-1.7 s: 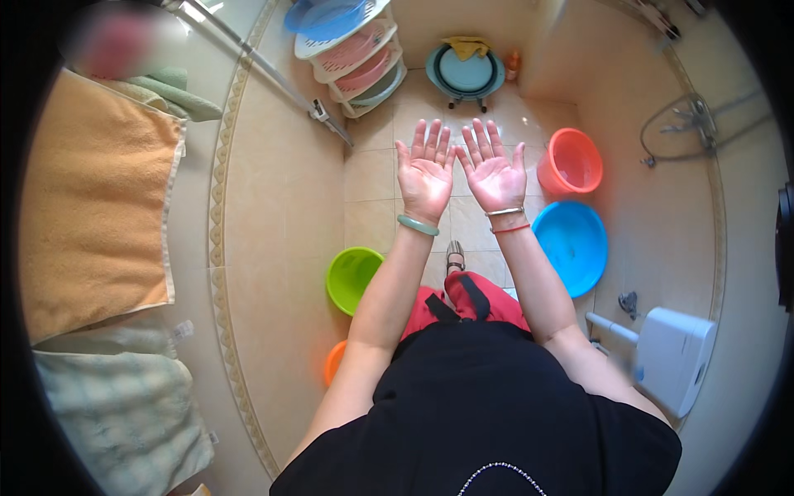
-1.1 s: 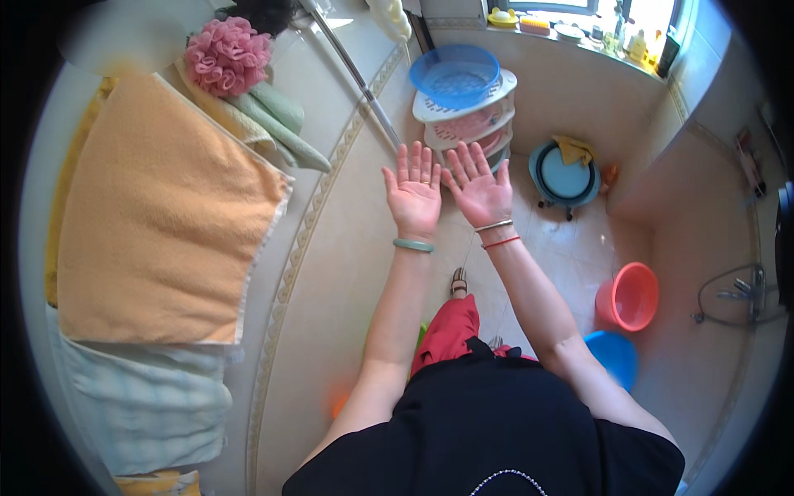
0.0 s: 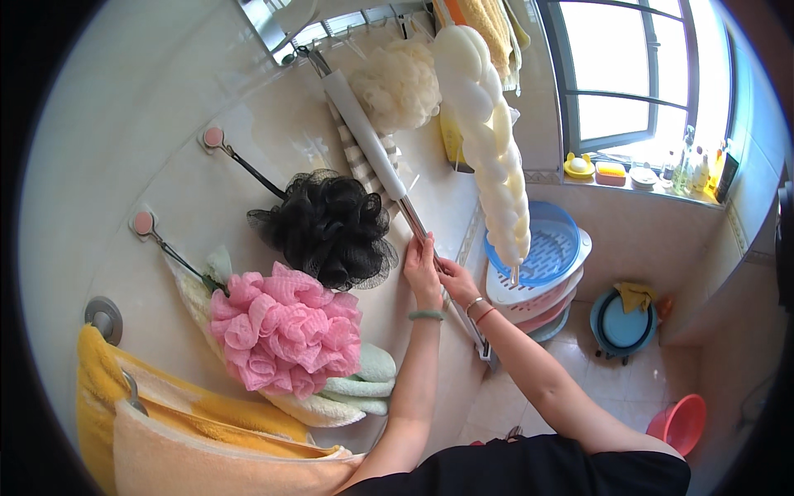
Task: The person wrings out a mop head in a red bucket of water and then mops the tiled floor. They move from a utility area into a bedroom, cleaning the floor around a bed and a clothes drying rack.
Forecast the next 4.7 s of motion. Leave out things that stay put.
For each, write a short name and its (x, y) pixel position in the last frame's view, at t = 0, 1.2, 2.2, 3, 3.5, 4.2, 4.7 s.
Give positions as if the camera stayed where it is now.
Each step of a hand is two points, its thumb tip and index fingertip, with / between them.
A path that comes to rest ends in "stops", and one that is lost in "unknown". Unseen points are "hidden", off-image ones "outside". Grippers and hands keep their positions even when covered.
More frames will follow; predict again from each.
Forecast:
flat mop with metal pole: (413, 221) (609, 351) (739, 389) (733, 368) (719, 374) (729, 386) (726, 392)
left hand: (428, 240)/(423, 230) (628, 323)/(630, 317) unknown
right hand: (433, 273)/(432, 258) (608, 365)/(611, 353) (710, 399)/(701, 399) (714, 398)/(709, 388) (712, 394)/(711, 394) (713, 395)/(713, 396) (713, 398)/(711, 403)

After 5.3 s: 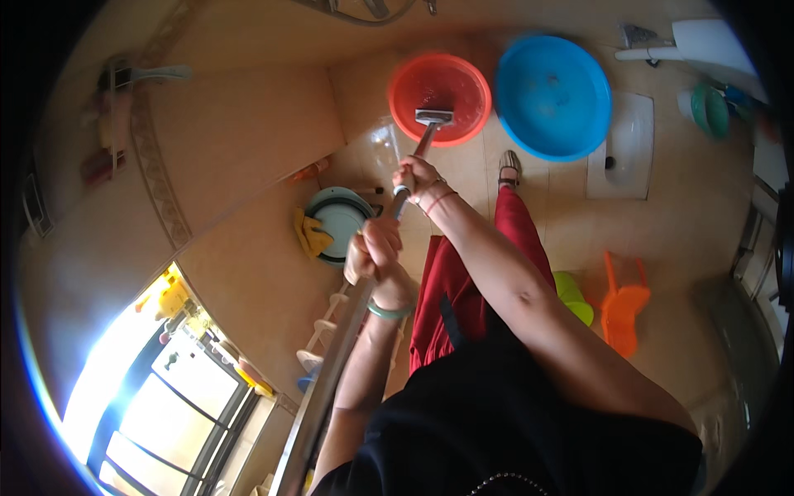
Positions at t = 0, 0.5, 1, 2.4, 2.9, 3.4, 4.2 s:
flat mop with metal pole: (395, 211) (406, 205) (383, 219) (393, 212) (409, 197) (387, 217) (402, 208)
left hand: (358, 227)/(383, 249) (374, 270)/(386, 278) (353, 245)/(365, 261) (367, 244)/(377, 259) (375, 260)/(387, 275) (368, 244)/(374, 255) (377, 259)/(386, 268)
right hand: (396, 155)/(400, 160) (421, 128)/(429, 132) (390, 168)/(398, 177) (403, 152)/(411, 160) (427, 123)/(433, 127) (391, 169)/(396, 177) (416, 132)/(423, 138)

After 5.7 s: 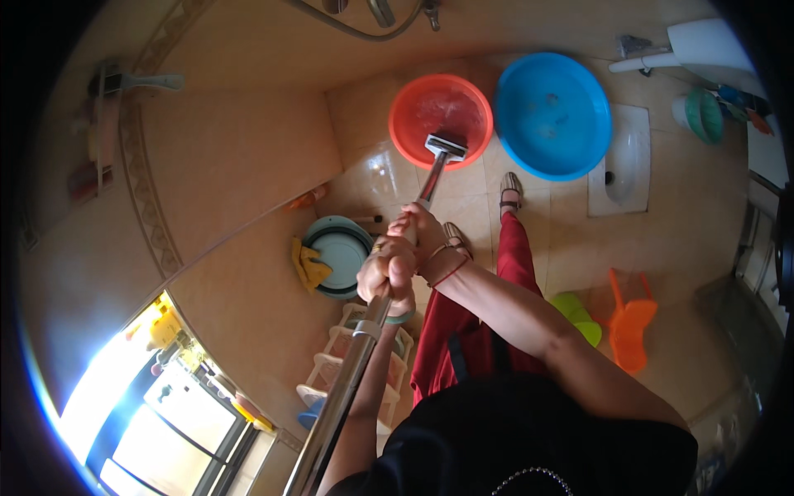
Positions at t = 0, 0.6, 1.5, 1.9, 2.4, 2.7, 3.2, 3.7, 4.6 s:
flat mop with metal pole: (387, 285) (394, 234) (370, 282) (372, 300) (343, 357) (334, 363) (308, 354) (280, 403) (547, 331)
left hand: (393, 260)/(400, 271) (371, 247)/(386, 265) (379, 251)/(384, 272) (350, 377)/(360, 397) outside outside outside outside (607, 395)/(630, 369)
right hand: (400, 203)/(407, 215) (396, 190)/(405, 196) (388, 202)/(391, 211) (376, 210)/(385, 218) (375, 195)/(383, 203) (376, 189)/(384, 201) (363, 185)/(367, 194) (343, 224)/(365, 237) (643, 297)/(632, 308)

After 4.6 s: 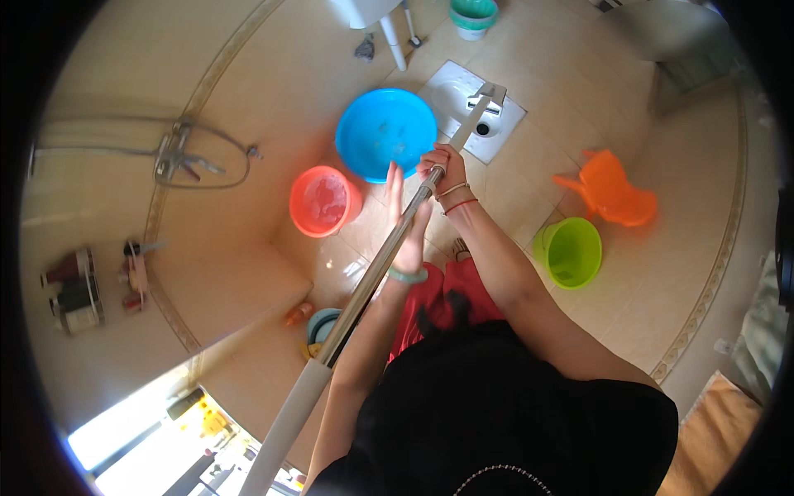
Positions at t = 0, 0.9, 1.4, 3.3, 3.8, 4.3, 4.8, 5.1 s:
flat mop with metal pole: (399, 233) (485, 141) (570, 79) outside hidden hidden hidden hidden
left hand: (429, 204)/(396, 169) (506, 91)/(488, 104) (623, 48)/(616, 46) unknown
right hand: (437, 140)/(448, 155) (492, 149)/(493, 151) (566, 89)/(566, 91) outside outside outside (688, 15)/(688, 15) (708, 37)/(707, 37)

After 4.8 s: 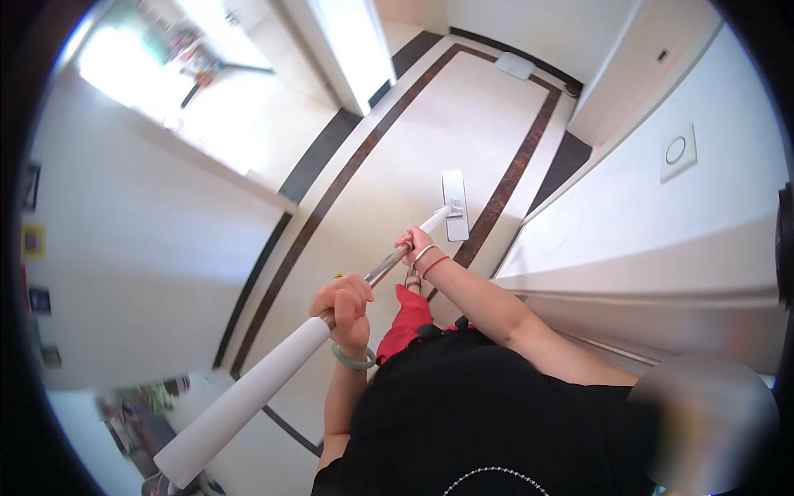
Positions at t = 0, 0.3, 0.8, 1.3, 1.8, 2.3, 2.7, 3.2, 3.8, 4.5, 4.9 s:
flat mop with metal pole: (387, 264) (432, 160) (524, 88) (596, 103) (648, 140) (696, 173) (724, 205) (740, 232) (753, 249) (766, 277) (767, 286)
left hand: (346, 288)/(349, 312) (410, 123)/(395, 143) (530, 34)/(517, 41) (610, 61)/(599, 60) (671, 110)/(663, 104) (720, 152)/(714, 147) (746, 193)/(742, 188) (760, 224)/(757, 220) (768, 245)/(767, 241) (779, 274)/(777, 272) (780, 284)/(777, 282)
right hand: (405, 231)/(410, 235) (454, 159)/(460, 165) (534, 116)/(535, 120) (593, 130)/(594, 134) (638, 166)/(638, 169) (680, 190)/(680, 192) (709, 216)/(708, 218) (725, 238)/(725, 240) (740, 254)/(740, 255) (755, 281)/(755, 282) (757, 288)/(757, 288)

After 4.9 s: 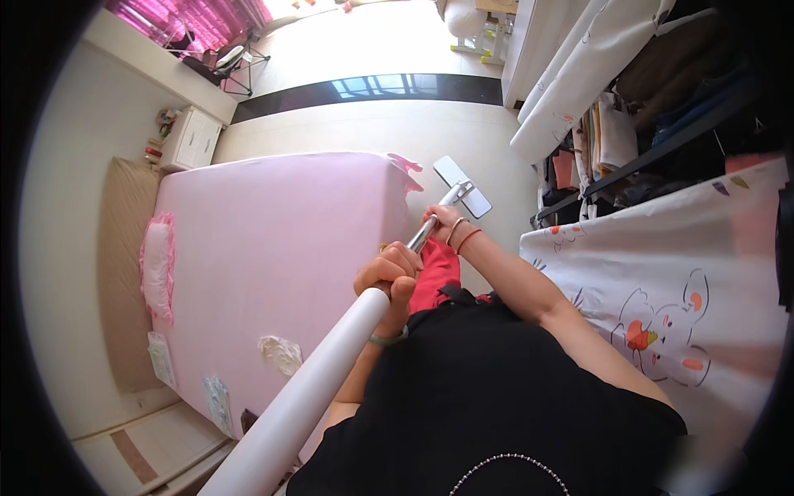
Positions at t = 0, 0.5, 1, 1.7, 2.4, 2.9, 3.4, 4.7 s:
flat mop with metal pole: (421, 237) (411, 80) (366, 20) outside outside outside outside (226, 14)
left hand: (410, 281)/(405, 286) (398, 32)/(393, 50) outside outside outside outside outside (206, 9)/(205, 10)
right hand: (425, 214)/(427, 215) (419, 94)/(420, 94) (374, 41)/(375, 40) (323, 11)/(324, 11) (285, 5)/(286, 5) (262, 5)/(263, 5) (244, 12)/(245, 13) (218, 25)/(219, 23)

